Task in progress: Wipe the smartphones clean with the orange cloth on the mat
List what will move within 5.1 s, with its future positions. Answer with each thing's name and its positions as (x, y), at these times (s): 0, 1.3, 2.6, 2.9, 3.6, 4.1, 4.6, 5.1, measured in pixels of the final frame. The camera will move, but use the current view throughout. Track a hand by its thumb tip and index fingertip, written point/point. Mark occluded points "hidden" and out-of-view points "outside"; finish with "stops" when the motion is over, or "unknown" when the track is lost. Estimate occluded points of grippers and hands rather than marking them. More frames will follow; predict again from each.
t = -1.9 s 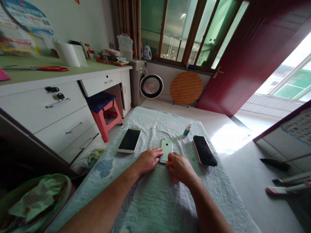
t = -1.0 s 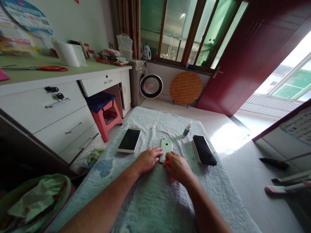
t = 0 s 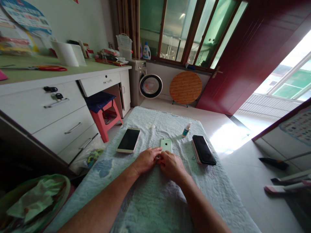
orange cloth: hidden (178, 169) (190, 159) stops
small silver iPhone with black front: (166, 150) (166, 151) (166, 151) (165, 151) (164, 149) (160, 146) (160, 147) (163, 146)
left hand: (158, 159)/(166, 153) (157, 160)/(165, 154) (165, 164)/(162, 150) (163, 165)/(162, 150) (167, 164)/(163, 151) (160, 156)/(162, 143) stops
right hand: (161, 162)/(160, 160) (176, 161)/(175, 161) (171, 157)/(168, 152) (172, 156)/(170, 150) (171, 152)/(169, 147) (166, 157)/(161, 150) (163, 153)/(164, 147) (163, 152)/(169, 143)

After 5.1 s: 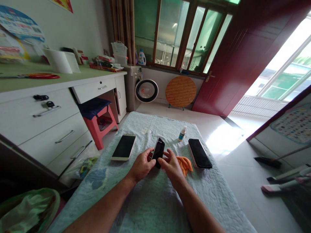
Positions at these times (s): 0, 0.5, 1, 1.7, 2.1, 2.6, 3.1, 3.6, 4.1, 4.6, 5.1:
orange cloth: (184, 164) (184, 164) (184, 164) (184, 164) (184, 164) (184, 164) (184, 164) (187, 164) (190, 164) (192, 163) (182, 171)
small silver iPhone with black front: (158, 152) (165, 151) (168, 148) (200, 149) (198, 149) (198, 149) (196, 147) (200, 150) stops
large gold smartphone: (124, 147) (124, 147) (124, 147) (124, 147) (124, 147) (124, 147) (123, 146) (125, 146) (124, 145) (136, 149) (154, 158)
left hand: (156, 161)/(158, 150) (165, 168)/(166, 155) (168, 169)/(167, 154) (161, 165)/(164, 158) (161, 163)/(164, 158) (160, 163)/(163, 158) (141, 147)/(139, 138) (131, 149)/(123, 139) (129, 146)/(119, 138) (132, 143)/(130, 136) (149, 153)/(152, 146)
right hand: (159, 158)/(165, 148) (162, 157)/(163, 148) (165, 157)/(168, 145) (199, 151)/(205, 145) (197, 151)/(203, 146) (194, 151)/(202, 147) (195, 149)/(202, 143) (174, 156)/(171, 151) (173, 157)/(170, 153) (174, 158)/(171, 156) (178, 157)/(173, 153)

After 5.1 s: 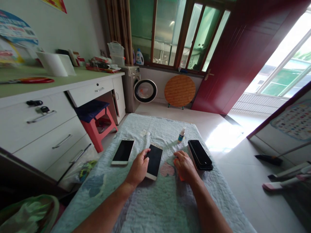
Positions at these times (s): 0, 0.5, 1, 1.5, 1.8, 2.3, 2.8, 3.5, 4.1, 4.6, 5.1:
orange cloth: (182, 175) (179, 168) (173, 166) (172, 164) (165, 158) (161, 159) (155, 165) (154, 163) (160, 166) (157, 164) (158, 163)
large gold smartphone: (153, 161) (157, 164) stops
left hand: (147, 157)/(150, 150) (152, 165)/(153, 155) (155, 170)/(156, 157) (155, 171)/(157, 157) (158, 176)/(159, 157) (157, 176)/(159, 157) (158, 176)/(157, 154) (160, 182)/(157, 152) (158, 184)/(158, 157) stops
right hand: (178, 160)/(172, 156) (179, 162)/(178, 164) (175, 157)/(174, 158) (175, 166)/(171, 166) (167, 160)/(165, 158) (162, 162)/(158, 164) (156, 168)/(154, 171) (155, 166)/(151, 168) (165, 166)/(157, 169) (158, 168)/(155, 171) (159, 166)/(160, 171)

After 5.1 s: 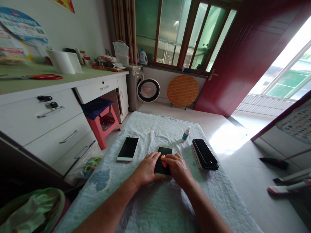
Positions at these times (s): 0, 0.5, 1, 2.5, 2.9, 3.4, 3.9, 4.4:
orange cloth: (164, 161) (166, 175) (170, 165) (173, 150) (163, 149) (163, 160) (161, 153) (167, 147)
left hand: (164, 181)/(163, 154) (164, 179)/(162, 156) (163, 180)/(163, 157) (165, 180)/(163, 158) (166, 180)/(165, 158) (166, 180)/(160, 148) (164, 174)/(162, 157) (162, 170)/(163, 161)
right hand: (164, 163)/(165, 169) (171, 173)/(164, 181) (176, 164)/(168, 168) (175, 152)/(170, 150) (163, 149)/(159, 150) (163, 160)/(162, 168) (161, 152)/(158, 156) (169, 148)/(163, 147)

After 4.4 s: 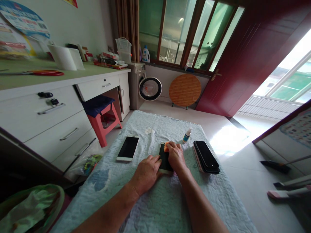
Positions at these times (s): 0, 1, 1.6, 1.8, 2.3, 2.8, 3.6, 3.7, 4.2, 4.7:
orange cloth: (167, 148) (171, 149) (168, 153) (172, 150) (161, 144) (172, 145) (170, 145) (171, 145) (172, 157) (170, 171)
left hand: (162, 171)/(163, 162) (160, 171)/(165, 165) (162, 171)/(164, 168) stops
right hand: (169, 149)/(164, 148) (173, 150)/(168, 150) (169, 154)/(164, 157) (174, 150)/(169, 150) (161, 144)/(160, 146) (174, 145)/(171, 145) (172, 145)/(169, 144) (175, 147)/(171, 145) (177, 160)/(171, 157) (173, 173)/(170, 177)

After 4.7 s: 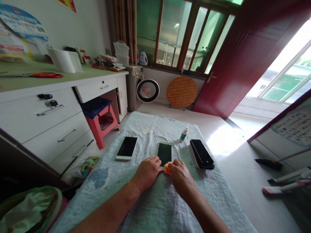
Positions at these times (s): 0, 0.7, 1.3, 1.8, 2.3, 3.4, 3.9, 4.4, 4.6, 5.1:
orange cloth: (168, 168) (165, 143) (168, 143) (163, 156) (167, 150) (159, 144) (159, 144) (160, 144) (158, 148) (159, 145)
right hand: (171, 169)/(168, 174) (169, 143)/(165, 144) (172, 144)/(168, 145) (165, 161)/(161, 161) (170, 152)/(165, 152) (160, 144)/(158, 146) (156, 165)/(156, 163) (161, 143)/(159, 145) (160, 149)/(157, 152) (157, 163)/(157, 162)

